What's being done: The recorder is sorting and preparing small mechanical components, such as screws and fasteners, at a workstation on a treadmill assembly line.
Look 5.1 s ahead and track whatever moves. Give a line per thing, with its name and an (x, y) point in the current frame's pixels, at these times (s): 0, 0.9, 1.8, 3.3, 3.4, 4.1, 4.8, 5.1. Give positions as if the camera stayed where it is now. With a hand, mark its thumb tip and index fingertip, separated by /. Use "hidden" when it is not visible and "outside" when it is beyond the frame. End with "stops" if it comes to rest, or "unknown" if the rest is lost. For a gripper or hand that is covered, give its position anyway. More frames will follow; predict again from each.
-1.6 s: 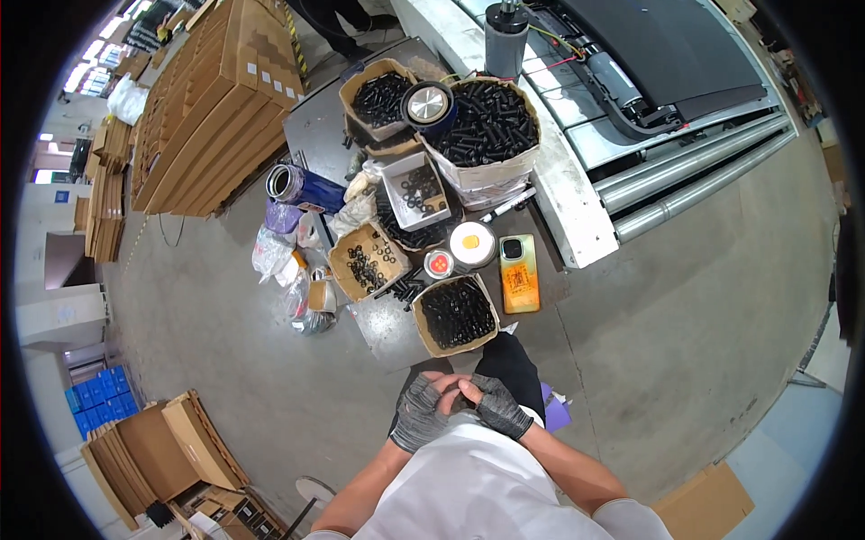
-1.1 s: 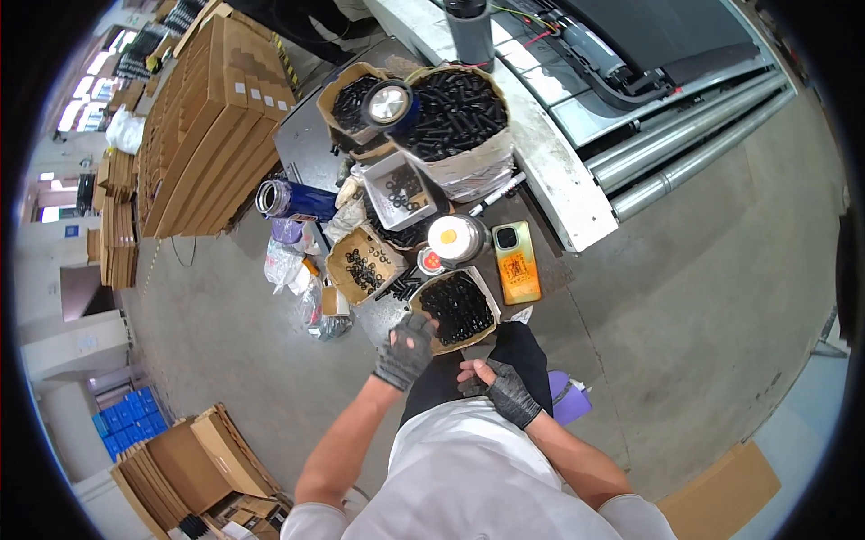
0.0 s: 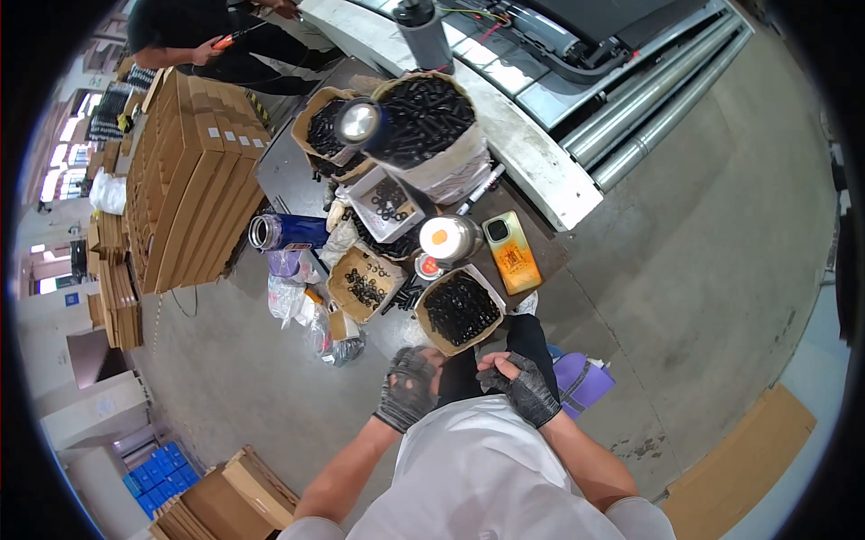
bunch of black screws: hidden hidden hidden (364, 354) (365, 351) (366, 342) (360, 325) (367, 320)
left hand: (433, 371)/(437, 358) (420, 334)/(406, 311) (421, 306)/(413, 300) (359, 348)/(372, 339) (360, 344)/(372, 334) (357, 345)/(375, 340) (357, 323)/(377, 318) (356, 325)/(376, 315)
right hand: (501, 360)/(486, 361) (452, 386)/(444, 381) (477, 372)/(467, 371) (368, 350)/(368, 343) (365, 349)/(366, 341) (370, 331)/(367, 310) (345, 319)/(343, 302) (361, 305)/(358, 291)

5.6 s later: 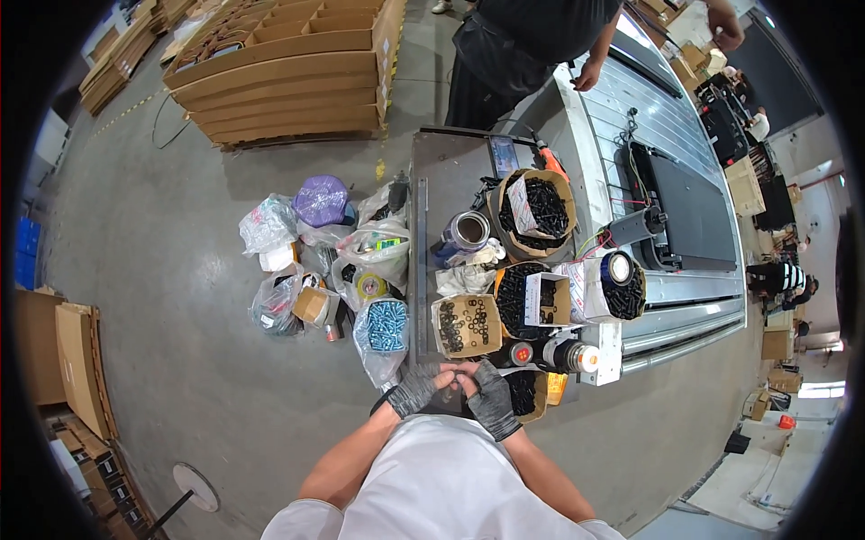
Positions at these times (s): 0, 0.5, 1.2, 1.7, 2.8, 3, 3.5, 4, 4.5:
bunch of black screws: (456, 377) (454, 383) (425, 390) (423, 389) (423, 383) (423, 382) (433, 356) (462, 354) (468, 349)
left hand: (453, 374)/(461, 370) (447, 382)/(452, 373) (423, 387)/(426, 380) (421, 389)/(426, 380) (422, 381)/(424, 374) (421, 380)/(424, 374) (432, 358)/(434, 349) (459, 351)/(462, 342) (463, 346)/(468, 338)
right hand: (463, 377)/(460, 369) (458, 380)/(459, 374) (474, 321)/(474, 317) (477, 324)/(478, 318) (461, 331)/(461, 329) (456, 332)/(459, 329) (471, 348)/(472, 346) (481, 364)/(479, 357) (491, 360)/(486, 350)

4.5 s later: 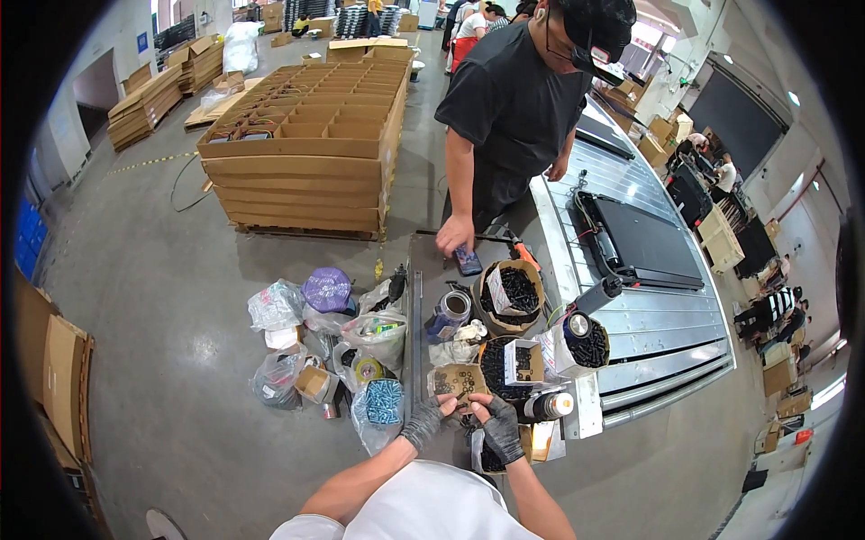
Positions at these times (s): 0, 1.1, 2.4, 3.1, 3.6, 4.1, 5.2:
bunch of black screws: (457, 404) hidden (458, 478) (432, 477) (432, 475) (433, 474) hidden
left hand: (453, 400)/(457, 396) (458, 406)/(462, 406) (453, 479)/(458, 472) (434, 472)/(436, 468) (434, 468)/(437, 466) (436, 466)/(440, 465) (490, 474)/(493, 479)
right hand: (476, 404)/(472, 398) (476, 401)/(472, 400) (466, 481)/(470, 478) (508, 441)/(511, 440) (511, 437)/(514, 436) (509, 438)/(512, 436) (503, 481)/(509, 476)

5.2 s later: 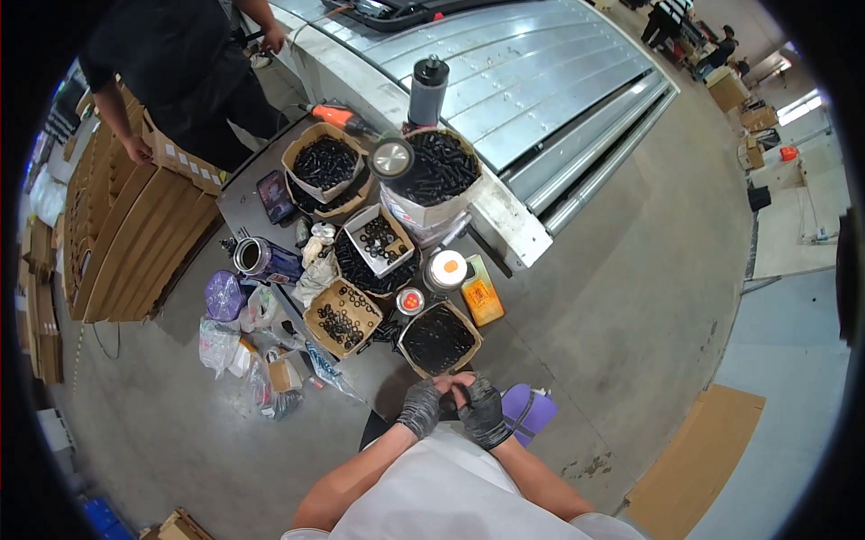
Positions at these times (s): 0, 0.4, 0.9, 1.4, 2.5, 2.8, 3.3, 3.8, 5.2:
left hand: (446, 379)/(454, 379) (447, 367)/(451, 367) (452, 340)/(451, 341) (367, 378)/(366, 373) (383, 356)/(376, 343) (374, 355)/(364, 350) (382, 352)/(377, 350) (382, 360)/(374, 351) (351, 403)/(355, 398)
right hand: (458, 386)/(457, 380) (468, 381)/(467, 370) (497, 373)/(495, 367) (456, 390)/(454, 384) (413, 386)/(410, 380) (412, 402)/(410, 394) (412, 403)/(411, 395) (414, 403)/(411, 396) (352, 310)/(345, 307)

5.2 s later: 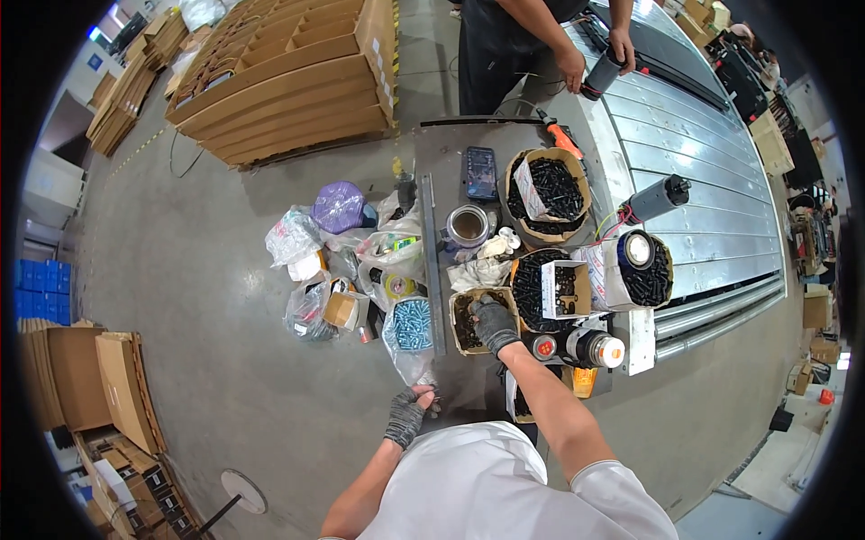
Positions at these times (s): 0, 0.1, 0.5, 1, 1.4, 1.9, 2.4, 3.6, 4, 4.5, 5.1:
handful of black washers: hidden hidden hidden hidden hidden (471, 310) (486, 311) (491, 331) (486, 335) (494, 364) (496, 372)
left hand: (430, 394)/(433, 391) (430, 396)/(433, 392) (432, 400)/(435, 396) (446, 421)/(448, 418) (443, 418)/(443, 414) (444, 417)/(444, 413) (444, 413)/(444, 410) (439, 390)/(441, 385) (438, 375)/(440, 370) (449, 365)/(451, 357) (460, 378)/(462, 369)
right hand: (478, 316)/(473, 309) (478, 316)/(472, 309) (480, 325)/(478, 320) (442, 378)/(438, 373) (492, 328)/(488, 309) (469, 332)/(459, 314) (487, 317)/(478, 299) (490, 319)/(481, 315) (496, 315)/(477, 313) (505, 356)/(491, 340) (514, 365)/(499, 352)

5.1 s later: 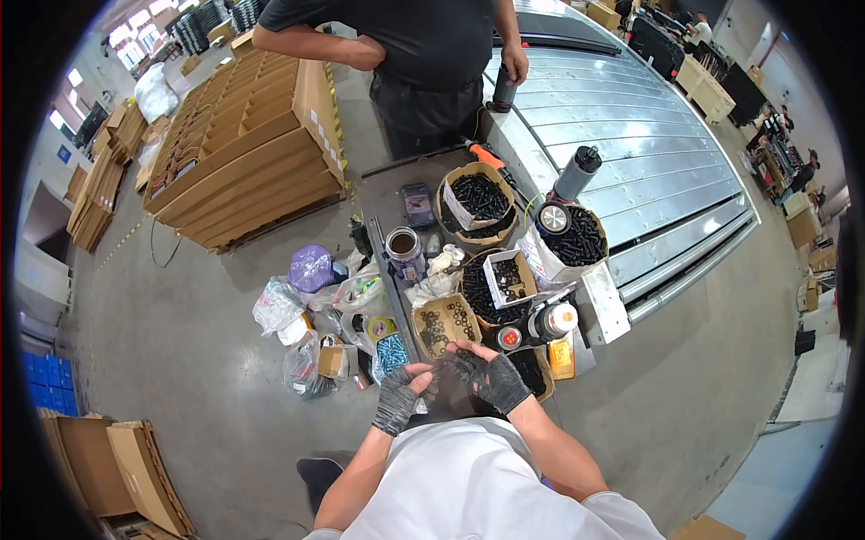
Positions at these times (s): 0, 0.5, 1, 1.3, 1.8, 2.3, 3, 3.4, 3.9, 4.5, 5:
left hand: (428, 376)/(430, 370) (432, 377)/(434, 371) (433, 372)/(436, 366) (433, 373)/(435, 367) (436, 373)/(438, 367) (444, 371)/(446, 365) (451, 367)/(448, 365) (475, 364)/(478, 356) (516, 376)/(508, 366) (459, 357)/(463, 358) (456, 361)/(463, 361)
right hand: (475, 354)/(459, 346) (475, 364)/(459, 343) (477, 362)/(462, 345) (476, 364)/(461, 346) (476, 364)/(461, 347) (471, 360)/(460, 350) (476, 358)/(466, 352) (470, 353)/(463, 348) (479, 353)/(472, 353) (482, 359)/(481, 353) (472, 364)/(465, 354)

